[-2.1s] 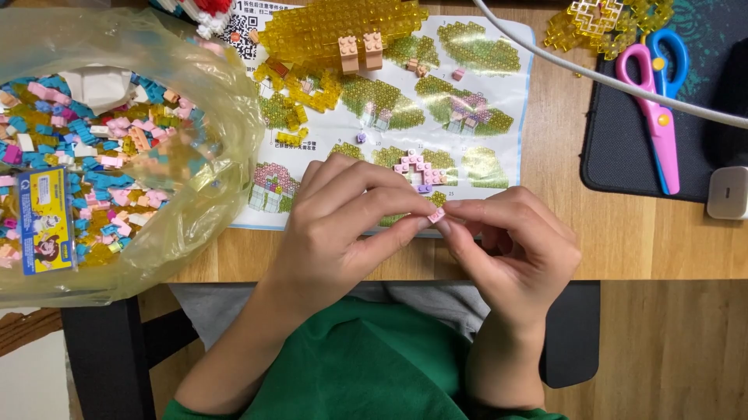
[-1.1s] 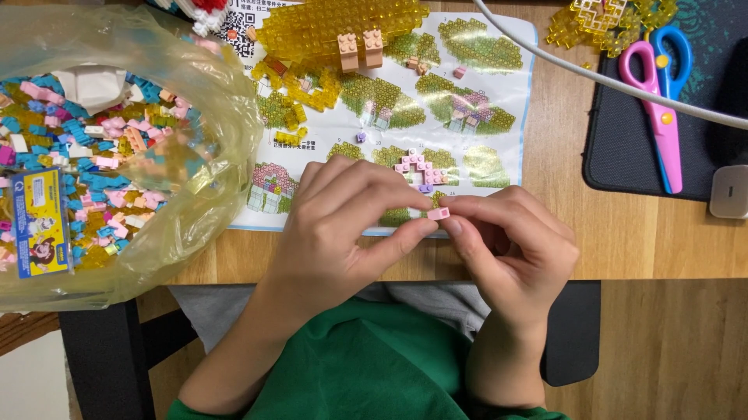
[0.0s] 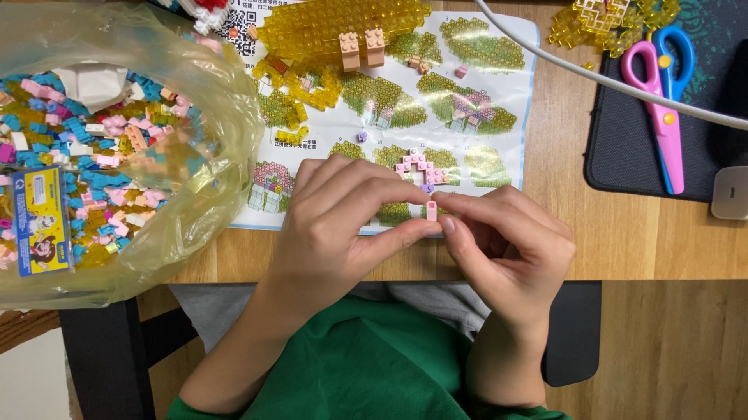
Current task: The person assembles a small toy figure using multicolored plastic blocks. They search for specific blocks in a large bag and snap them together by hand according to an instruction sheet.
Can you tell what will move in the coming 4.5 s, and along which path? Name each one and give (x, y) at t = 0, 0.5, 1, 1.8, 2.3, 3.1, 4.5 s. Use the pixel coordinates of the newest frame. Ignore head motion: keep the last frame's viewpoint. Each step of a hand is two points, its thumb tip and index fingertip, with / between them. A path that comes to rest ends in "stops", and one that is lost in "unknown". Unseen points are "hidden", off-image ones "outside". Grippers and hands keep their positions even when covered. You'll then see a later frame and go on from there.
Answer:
small pink stepped block piece: (431, 211) (432, 213) (439, 217) (444, 223) (456, 206) (443, 196) (355, 189)
pink and purple block assembly: (421, 170) (421, 170) (421, 170) (423, 177) (412, 175) (427, 179) (406, 167)
left hand: (438, 225)/(422, 198) (438, 226)/(429, 198) (431, 216)/(424, 206) (407, 196)/(422, 165) (410, 198)/(410, 161) (419, 204)/(422, 182) (17, 260)/(10, 248)
right hand: (445, 215)/(442, 198) (440, 216)/(445, 205) (433, 215)/(447, 214) (448, 224)/(447, 219) (463, 204)/(460, 206) (446, 195)/(456, 196) (375, 181)/(374, 191)

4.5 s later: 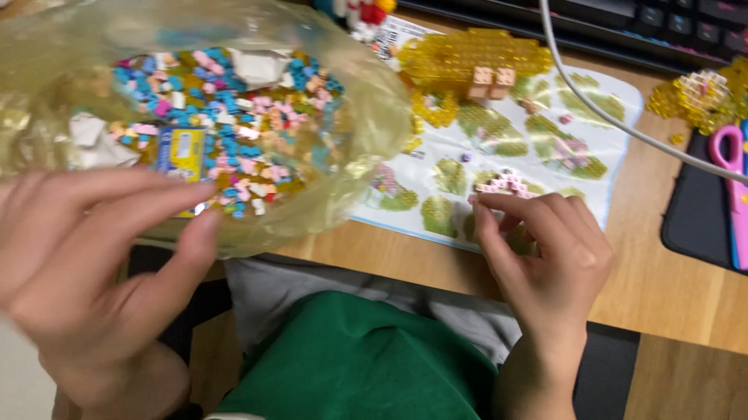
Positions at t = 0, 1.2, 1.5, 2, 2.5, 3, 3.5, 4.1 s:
small pink stepped block piece: (473, 199) hidden hidden hidden hidden hidden (433, 161) (433, 161)
tiny pink block: hidden hidden hidden hidden hidden (287, 246) (392, 272) (535, 248)
left hand: (213, 199)/(204, 188) (272, 316)/(253, 255) (270, 312)/(257, 252) (266, 311)/(253, 255) (258, 307)/(250, 253) (231, 260)/(264, 241) (379, 280)/(395, 260) (533, 242)/(538, 238)
right hand: (486, 196)/(484, 206) (278, 178)/(264, 161) (258, 165)/(266, 160) (259, 159)/(266, 156) (271, 165)/(267, 156) (298, 245)/(306, 231) (407, 284)/(420, 260) (541, 247)/(555, 246)

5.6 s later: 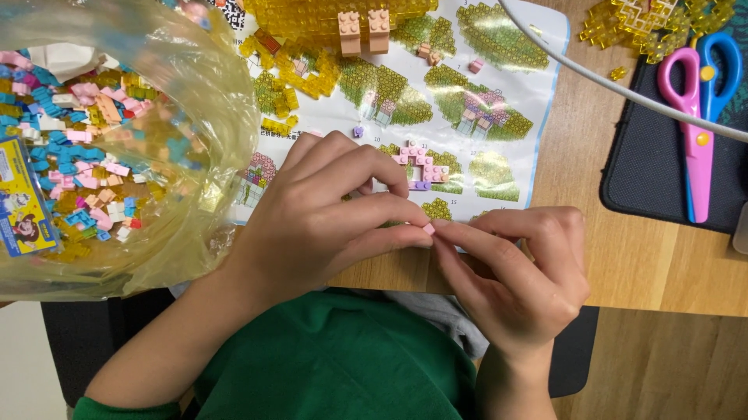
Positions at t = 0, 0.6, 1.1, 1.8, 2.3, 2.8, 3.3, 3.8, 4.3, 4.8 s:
tiny pink block: (429, 230) (429, 225) (430, 223) (433, 197) (438, 196) (463, 189) (457, 194) (441, 192) (399, 210) (303, 178)
left hand: (429, 235)/(418, 214) (421, 223)/(419, 213) (419, 216)/(424, 211) (400, 180)/(416, 175) (411, 197)/(418, 185) (410, 201)/(413, 189) (411, 200)/(415, 188) (404, 199)/(412, 143) (312, 352)/(326, 332) (33, 325)/(28, 288)
right hand: (434, 218)/(443, 222) (435, 220)/(445, 221) (432, 219)/(449, 212) (426, 204)/(449, 195) (442, 192)/(452, 189) (468, 191)/(476, 187) (462, 190)/(467, 191) (436, 191)/(450, 186) (408, 201)/(420, 210) (298, 195)/(318, 191)

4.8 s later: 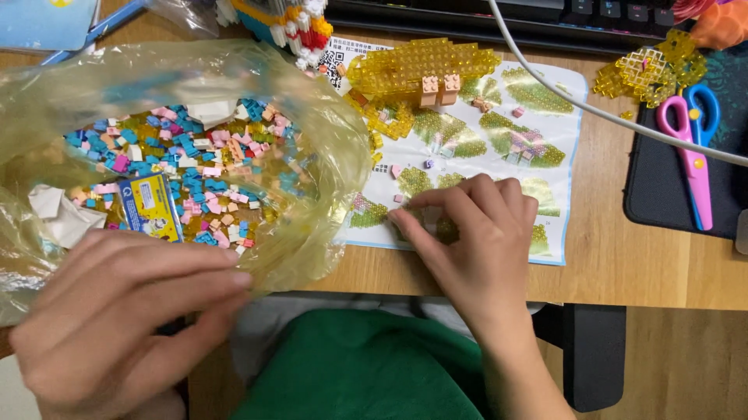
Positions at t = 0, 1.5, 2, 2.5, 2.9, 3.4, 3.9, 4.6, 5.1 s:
yellow plastic bag of blocks: (169, 175) (183, 179) (174, 182) (161, 182) (143, 167) (133, 171) (127, 177) (47, 186) (47, 186)
tiny peach block: hidden hidden hidden hidden hidden hidden hidden (163, 160) (139, 183)
left hand: (239, 305)/(245, 274) (241, 227)/(232, 182) (191, 231)/(174, 196) (162, 218)/(148, 207) (32, 196)/outside (48, 205)/(43, 134) (144, 205)/(164, 188) (114, 196)/(123, 180) (120, 182)/(103, 169)
right hand: (393, 212)/(411, 208) (280, 231)/(274, 182) (245, 183)/(231, 138) (246, 173)/(223, 158) (259, 134)/(223, 67) (191, 134)/(189, 127) (220, 144)/(187, 127) (166, 161)/(155, 153) (168, 176)/(159, 172)

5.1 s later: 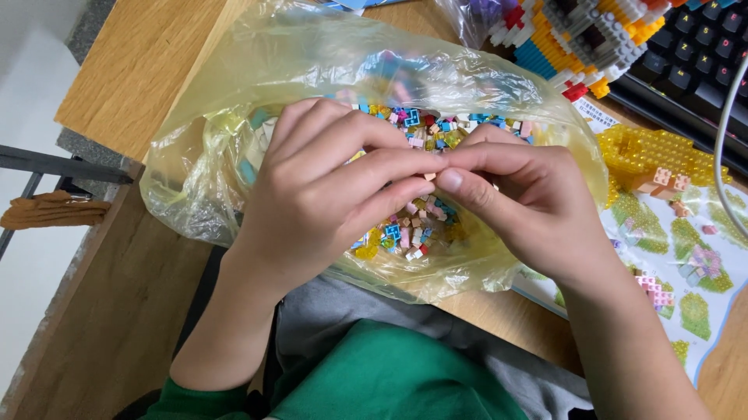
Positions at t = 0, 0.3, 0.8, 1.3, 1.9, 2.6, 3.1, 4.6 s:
tiny peach block: (429, 176) (425, 175) (428, 188) (420, 193) (415, 196) (393, 192) (393, 190) (471, 238)
left hand: (433, 174)/(436, 159) (424, 172)/(424, 162) (429, 192)/(416, 183) (418, 190)/(400, 184) (409, 201)/(415, 189) (392, 184)/(376, 183) (391, 185)/(380, 184) (469, 238)/(468, 230)
right hand: (446, 178)/(426, 167) (450, 180)/(432, 172) (523, 136)/(498, 132) (570, 130)/(550, 100) (530, 121)/(550, 42) (452, 244)/(439, 239) (418, 225)/(411, 212) (627, 326)/(635, 328)

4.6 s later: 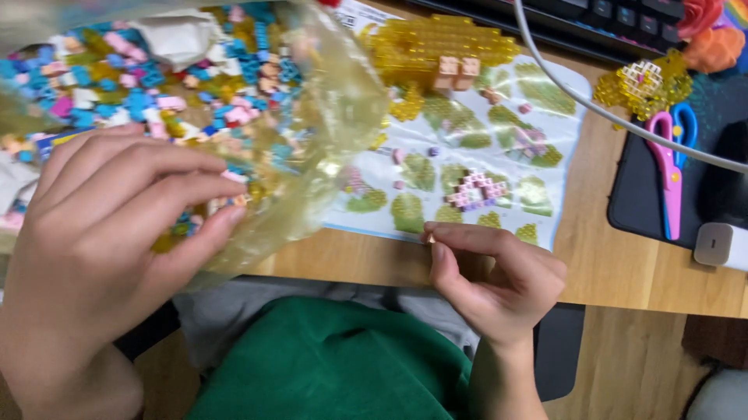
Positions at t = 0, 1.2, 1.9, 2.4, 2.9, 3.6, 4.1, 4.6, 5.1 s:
tiny peach block: (238, 201) (407, 201) (418, 211) (427, 216) (433, 216) (428, 209) (425, 201) stops
tiny peach block: (430, 238) (448, 215) (438, 216) (435, 217) (442, 216) (444, 213) (441, 207) (442, 200) (451, 203)
left hand: (238, 201)/(227, 193) (407, 196)/(399, 195) (416, 206)/(406, 203) (427, 207)/(420, 208) (432, 207)/(425, 205) (426, 200)/(419, 202) (419, 189)/(418, 195) stops
right hand: (435, 238)/(441, 237) (449, 222)/(474, 190) (436, 220)/(443, 200) (434, 223)/(439, 206) (443, 223)/(445, 207) (443, 221)/(443, 200) (439, 216)/(443, 196) (449, 212)/(446, 193) (451, 210)/(449, 191)

